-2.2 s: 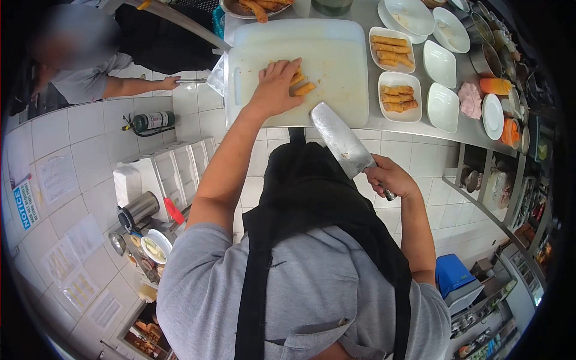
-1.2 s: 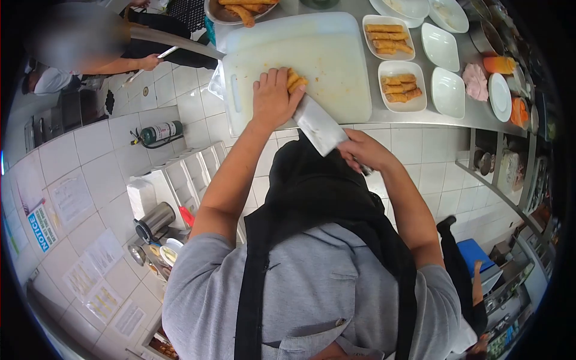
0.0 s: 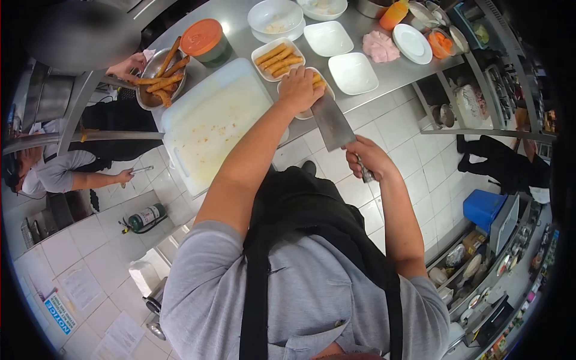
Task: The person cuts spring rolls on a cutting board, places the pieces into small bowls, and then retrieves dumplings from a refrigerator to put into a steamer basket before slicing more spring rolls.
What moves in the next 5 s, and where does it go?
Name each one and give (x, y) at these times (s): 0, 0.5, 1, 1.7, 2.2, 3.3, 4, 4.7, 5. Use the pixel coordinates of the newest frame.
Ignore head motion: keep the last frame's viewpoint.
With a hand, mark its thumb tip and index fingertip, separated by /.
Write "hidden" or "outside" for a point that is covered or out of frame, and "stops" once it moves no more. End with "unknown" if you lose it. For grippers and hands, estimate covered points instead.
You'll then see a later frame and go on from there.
steel cleaver: (334, 124) (369, 147) (371, 122) hidden hidden (262, 123) (267, 127) hidden hidden
small square white bowl: (310, 92) (305, 92) (269, 118) (195, 326) (244, 352) hidden hidden (234, 359) (234, 359)
small square white bowl: (277, 59) (277, 59) (277, 59) (277, 59) hidden (278, 60) (261, 63) (224, 337) (241, 350)
cut spring roll pieces: (315, 84) (310, 92) (264, 121) (189, 336) (239, 356) hidden hidden outside outside
left hand: (323, 86)/(311, 72) (283, 91)/(280, 95) (237, 135)/(237, 139) (204, 343)/(207, 340) (247, 355)/(248, 354) (250, 59)/(249, 58) (220, 78)/(223, 76) (238, 349)/(238, 348) (247, 356)/(249, 355)
right hand: (348, 146)/(345, 147) (381, 178)/(377, 179) (382, 159)/(379, 156) (256, 134)/(264, 131) (266, 134)/(275, 137) (288, 158)/(290, 150) (299, 149)/(299, 135) (262, 121)/(260, 112) (266, 125)/(265, 120)

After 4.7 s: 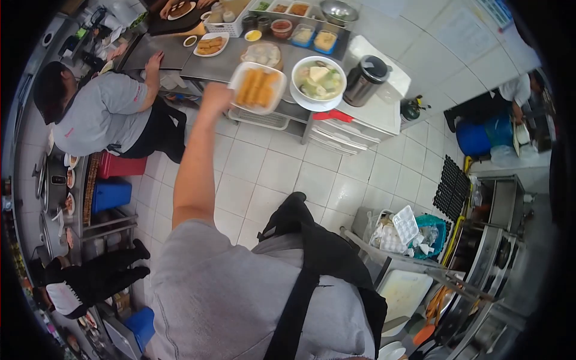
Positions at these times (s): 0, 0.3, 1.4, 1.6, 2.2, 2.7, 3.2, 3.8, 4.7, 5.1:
steel cleaver: hidden hidden (390, 326) (381, 330) (384, 332) (383, 338) (381, 337) (388, 333) (394, 335) (398, 322)
small square white bowl: (257, 88) (214, 72) hidden hidden hidden hidden hidden hidden hidden hidden
bunch of three fried spring rolls: (438, 303) (438, 303) (438, 303) (435, 305) (433, 303) (430, 321) (398, 309) (404, 313) (400, 310) (400, 310)
left hand: (232, 98)/(232, 99) (204, 80)/(201, 81) (432, 306)/(438, 307) (436, 301)/(440, 308) (432, 301)/(435, 306) (426, 322)/(430, 326) (400, 315)/(404, 308) (401, 314)/(413, 313) (395, 305)/(406, 308) (397, 305)/(406, 306)
right hand: (375, 329)/(377, 329) (371, 328)/(372, 326) (374, 330)/(372, 331) (364, 337)/(361, 337) (370, 336)/(366, 335) (370, 339)/(367, 338) (369, 336)/(367, 334) (374, 334)/(371, 335) (378, 339)/(374, 340) (385, 332)/(379, 333)

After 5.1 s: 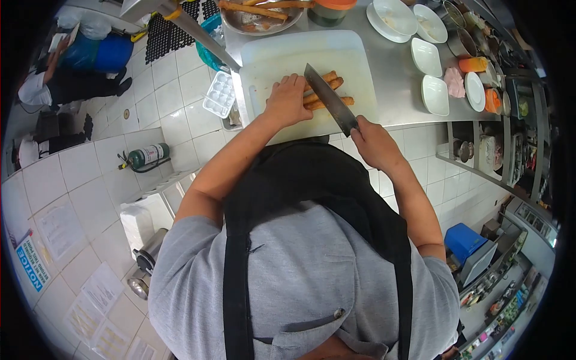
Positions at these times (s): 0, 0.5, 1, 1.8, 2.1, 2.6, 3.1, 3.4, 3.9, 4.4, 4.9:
steel cleaver: (332, 102) (323, 97) (317, 73) (289, 68) (327, 79) (350, 102) (331, 61) (382, 114) (356, 128) (452, 128) (434, 137)
bunch of three fried spring rolls: (313, 94) (310, 93) (303, 95) (308, 90) (312, 90) (321, 95) (321, 94) (330, 88) (331, 83) (448, 100) (435, 97)
left hand: (306, 110)/(302, 87) (307, 108)/(302, 86) (293, 113)/(289, 90) (292, 114)/(291, 92) (306, 108)/(302, 81) (327, 103)/(326, 83) (327, 109)/(328, 89) (329, 100)/(329, 77) (355, 91)/(345, 73) (452, 108)/(448, 93) (396, 55)/(385, 48)
right hand: (354, 129)/(360, 131) (340, 121)/(346, 120) (337, 100)/(342, 99) (304, 96)/(310, 95) (343, 108)/(346, 106) (371, 131)/(376, 132) (346, 91)/(349, 90) (396, 146)/(393, 149) (367, 146)/(367, 152) (454, 146)/(452, 149) (442, 167)/(438, 169)

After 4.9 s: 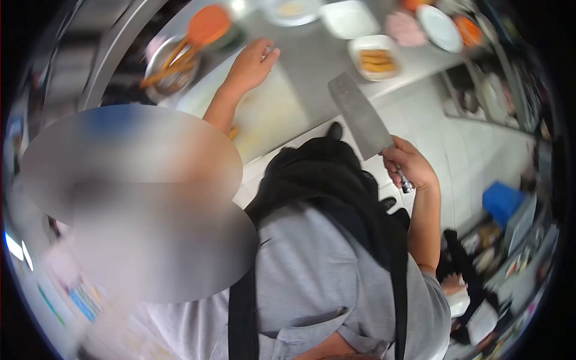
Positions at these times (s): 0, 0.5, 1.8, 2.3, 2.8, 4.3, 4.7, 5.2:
steel cleaver: (362, 119) (258, 163) (443, 107) (368, 54) (243, 112) (248, 105) (271, 110) (271, 109)
small square white bowl: (374, 58) (374, 58) (383, 56) (250, 153) (195, 291) (157, 257) hidden hidden
bunch of three fried spring rolls: (376, 60) (376, 60) (385, 54) (242, 161) (194, 293) (158, 258) hidden hidden
long fried spring roll: (167, 74) (167, 74) (167, 74) hidden hidden (159, 76) (173, 85) (215, 122)
left hand: (277, 51)/(271, 47) (233, 135)/(217, 127) (359, 53)/(358, 62) (251, 139)/(257, 146) (206, 289)/(213, 286) (175, 71)/(170, 68) (163, 98)/(165, 96) (181, 63)/(175, 52)
right hand: (385, 153)/(382, 156) (285, 172)/(289, 175) (453, 145)/(449, 144) (404, 94)/(399, 91) (272, 128)/(277, 118) (274, 127)/(278, 120) (286, 143)/(294, 140) (282, 143)/(292, 137)

